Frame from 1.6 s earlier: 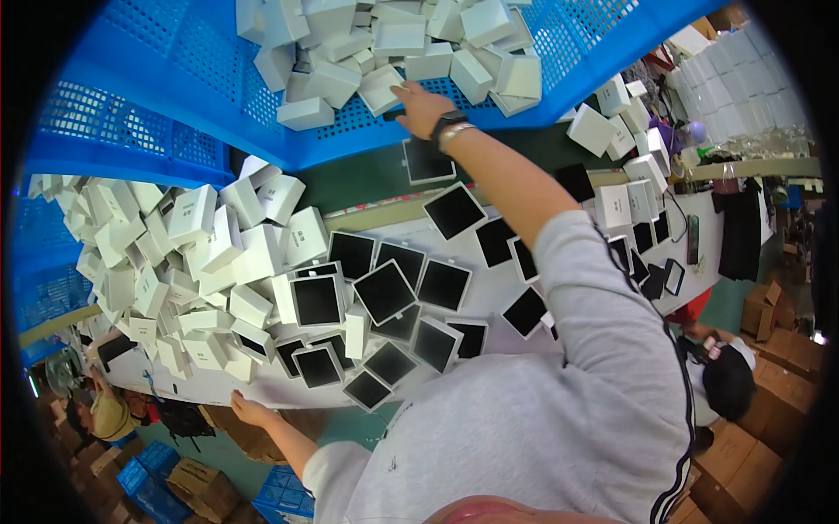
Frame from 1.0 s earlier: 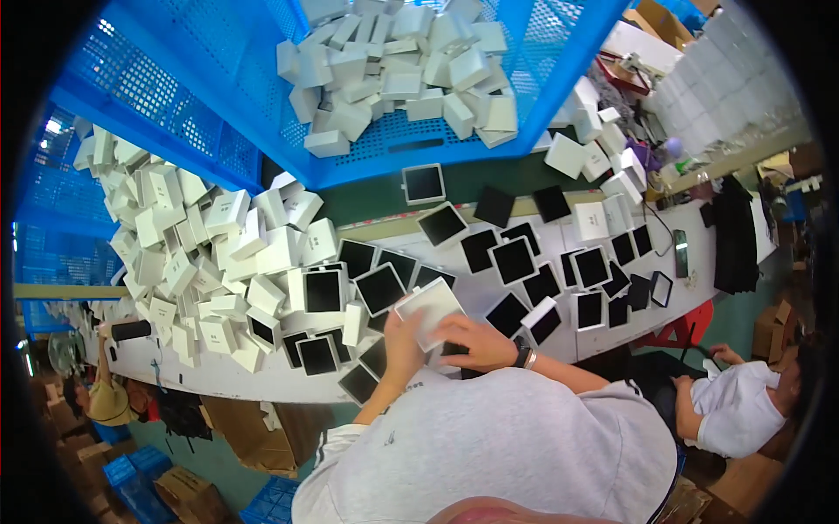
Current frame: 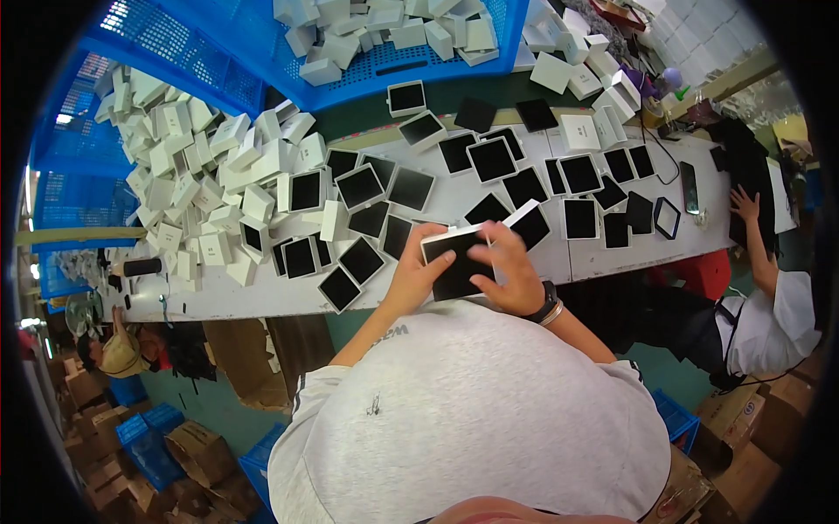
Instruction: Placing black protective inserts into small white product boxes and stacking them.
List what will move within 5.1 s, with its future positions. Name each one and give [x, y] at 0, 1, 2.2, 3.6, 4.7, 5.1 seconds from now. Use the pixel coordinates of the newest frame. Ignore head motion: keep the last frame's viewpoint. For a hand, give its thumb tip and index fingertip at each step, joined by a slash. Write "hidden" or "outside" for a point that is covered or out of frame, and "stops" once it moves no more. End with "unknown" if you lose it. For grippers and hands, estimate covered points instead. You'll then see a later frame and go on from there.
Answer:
white box tray: [456, 257] [427, 223] stops
black foam insert: [459, 265] [428, 224] stops
white box tray: hidden hidden [441, 200] [448, 255] [433, 250] [426, 254]
black foam insert: [535, 114] [535, 114] [532, 119] [449, 258] [432, 252] [427, 262]
left hand: [452, 255]/[442, 231] [410, 170]/[389, 131] [434, 233]/[449, 223] [436, 244]/[438, 223] [437, 275]/[403, 218] [421, 279]/[402, 229]
right hand: [469, 287]/[463, 251] [503, 164]/[508, 153] [523, 133]/[541, 109] [470, 245]/[472, 226] [457, 273]/[452, 244] [439, 274]/[436, 246]

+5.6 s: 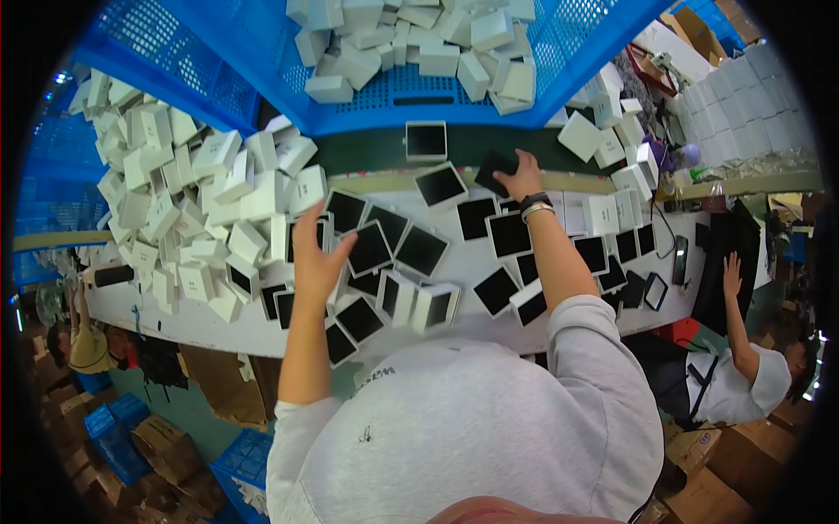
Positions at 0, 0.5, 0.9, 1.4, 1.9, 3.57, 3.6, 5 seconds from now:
white box tray: [329, 89] [331, 106] [421, 265] [416, 346] [433, 363] [485, 340] [485, 339] [441, 363]
black foam insert: [497, 173] [528, 204] [434, 243] [440, 328] [453, 353] [489, 346] [489, 345] [445, 368]
white printed box sleeve: [600, 214] [600, 214] [600, 214] [600, 214] [600, 214] [600, 214] [600, 214] [555, 370]
left hand: [354, 238]/[324, 200] [324, 112]/[327, 103] [410, 272]/[419, 256] [460, 388]/[369, 318] [468, 411]/[398, 319] [484, 388]/[483, 292] [482, 384]/[482, 291] [443, 363]/[425, 329]
right hand: [495, 176]/[516, 153] [535, 214]/[538, 196] [474, 266]/[451, 243] [480, 345]/[459, 329] [503, 410]/[480, 376] [490, 390]/[484, 330] [490, 385]/[486, 328] [567, 367]/[560, 324]

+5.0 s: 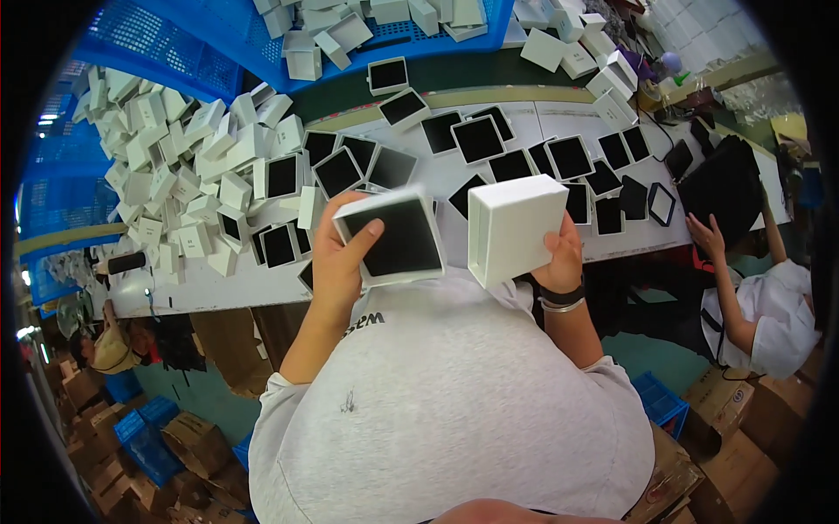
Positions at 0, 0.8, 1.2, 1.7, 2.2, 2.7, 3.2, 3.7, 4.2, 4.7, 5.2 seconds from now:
white box tray: [389, 237] [433, 293] [374, 271] [381, 286] [378, 297] [350, 284] hidden hidden hidden hidden hidden
black foam insert: [391, 238] [434, 298] [370, 272] [381, 286] [377, 298] hidden hidden hidden hidden hidden hidden
white printed box sleeve: [516, 229] [475, 243] [541, 195] [469, 279] [434, 293] [364, 252] [203, 366] hidden hidden hidden hidden
white tray with black lining: [391, 168] [391, 168] [391, 168] [391, 168] [391, 168] [391, 168] [391, 168] [391, 168] [391, 168] [335, 191] [390, 166]
left hand: [385, 230]/[367, 197] [435, 298]/[416, 230] [347, 246]/[354, 232] [368, 253]/[375, 242] [358, 248]/[394, 225] [322, 260]/[339, 251] [211, 362]/[220, 356] [300, 237]/[267, 240] [271, 261]/[272, 251] [289, 262]/[290, 255] [263, 263]/[270, 252]
right hand: [543, 240]/[528, 194] [500, 239]/[481, 193] [550, 226]/[567, 184] [498, 279]/[504, 300] [454, 312]/[446, 298] [449, 253]/[446, 178] [454, 261]/[442, 223] [380, 234]/[375, 207] [320, 201]/[305, 199] [355, 194]/[340, 189] [338, 242]/[329, 224]

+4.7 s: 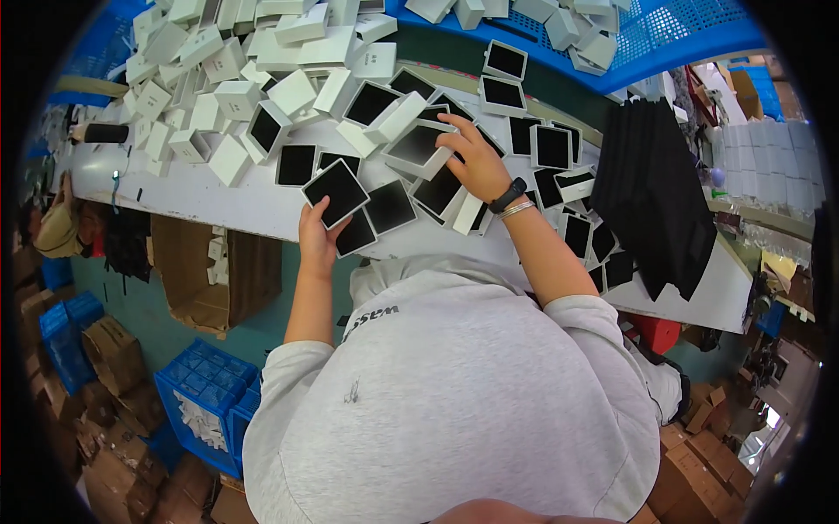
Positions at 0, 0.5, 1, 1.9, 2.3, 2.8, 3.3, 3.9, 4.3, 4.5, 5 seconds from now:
white tray with black lining: [336, 193] [303, 173] [295, 152] [304, 132] stops
white tray with black lining: [419, 147] [487, 151] stops
white box tray: hidden hidden [494, 5] [494, 5] [478, 2] [545, 117] [541, 188] [521, 227] [505, 247] stops
black foam insert: hidden hidden hidden hidden [630, 213] [615, 182] [519, 190] [504, 236] [493, 253] [495, 250] [501, 247]
left hand: [326, 199]/[327, 191] [282, 188]/[293, 177] [268, 156]/[279, 155] [415, 82]/[405, 73] [475, 15]/[444, 12] [529, 118]/[517, 101] [504, 194]/[502, 175] [520, 230]/[510, 184] [507, 236]/[509, 208] [499, 234]/[504, 212] [500, 268]/[498, 219]
right hand: [449, 161]/[439, 149] [393, 199]/[391, 176] [650, 193]/[670, 190] [638, 196]/[657, 186] [637, 207]/[654, 196] [632, 196]/[650, 173] [533, 224]/[565, 166] [546, 249]/[558, 193] [532, 274]/[545, 214] [533, 266]/[546, 214] [549, 238]/[550, 224]

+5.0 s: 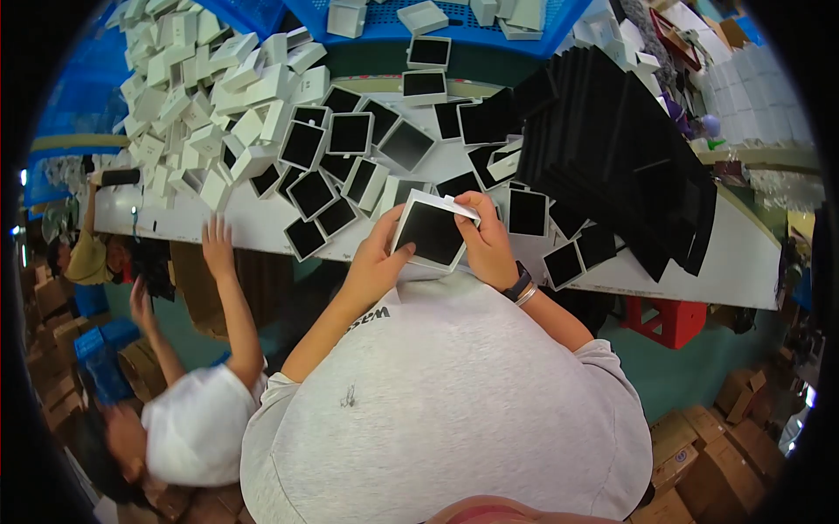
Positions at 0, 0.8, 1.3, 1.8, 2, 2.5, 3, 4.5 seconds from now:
white box tray: [434, 232] [410, 206] [410, 206] hidden hidden hidden hidden hidden
black foam insert: [431, 233] [413, 205] [413, 205] hidden hidden hidden hidden hidden
white box tray: [346, 18] [346, 18] [345, 31] [438, 165] [430, 166] [401, 144] [393, 184] [421, 225]
black foam insert: hidden hidden [488, 114] [488, 114] [485, 115] [424, 135] [411, 190] [420, 239]
black foam insert: hidden hidden hidden hidden [522, 100] [483, 126] [484, 192] [476, 271]
left hand: [413, 253]/[406, 205] [358, 70]/[349, 42] [351, 49]/[347, 54] [404, 198]/[405, 186] [403, 200]/[404, 191] [397, 188]/[398, 178] [390, 218]/[380, 218] [419, 225]/[411, 208]
right hand: [458, 215]/[460, 200] [421, 117]/[425, 98] [542, 82]/[550, 72] [528, 93]/[532, 70] [536, 108]/[530, 84] [475, 188]/[489, 124] [475, 228]/[476, 187] [447, 228]/[450, 214]

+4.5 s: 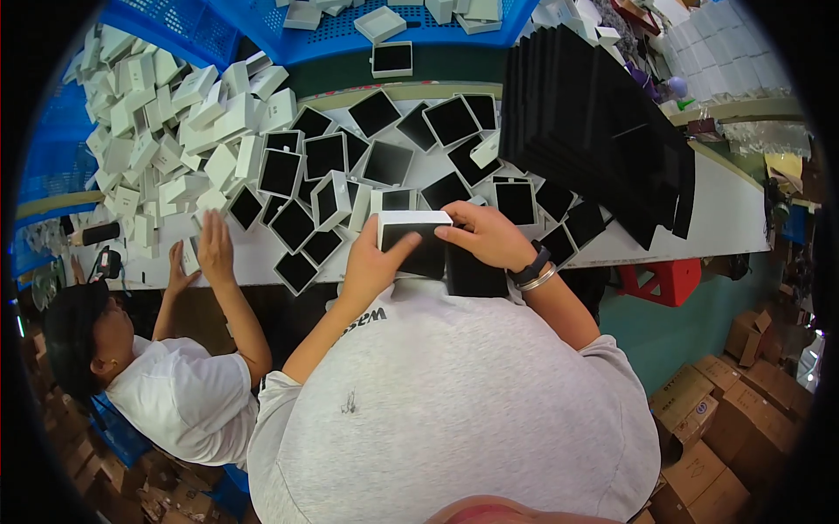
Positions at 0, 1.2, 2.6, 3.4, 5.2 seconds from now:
white box tray: [414, 236] [410, 222] [392, 207] stops
black foam insert: [414, 249] [413, 231] [396, 210] stops
black foam insert: [476, 271] [465, 273] [480, 220] [431, 106] hidden
white box tray: [380, 24] [380, 24] [380, 24] [400, 100] hidden
left hand: [413, 236]/[400, 221] [406, 231]/[386, 210] [283, 97]/[264, 76] [381, 101]/[374, 88] [313, 150]/[308, 131]
right hand: [440, 234]/[440, 219] [428, 237]/[434, 235] [466, 189]/[455, 184] [452, 90]/[456, 86] [431, 8]/[454, 5]

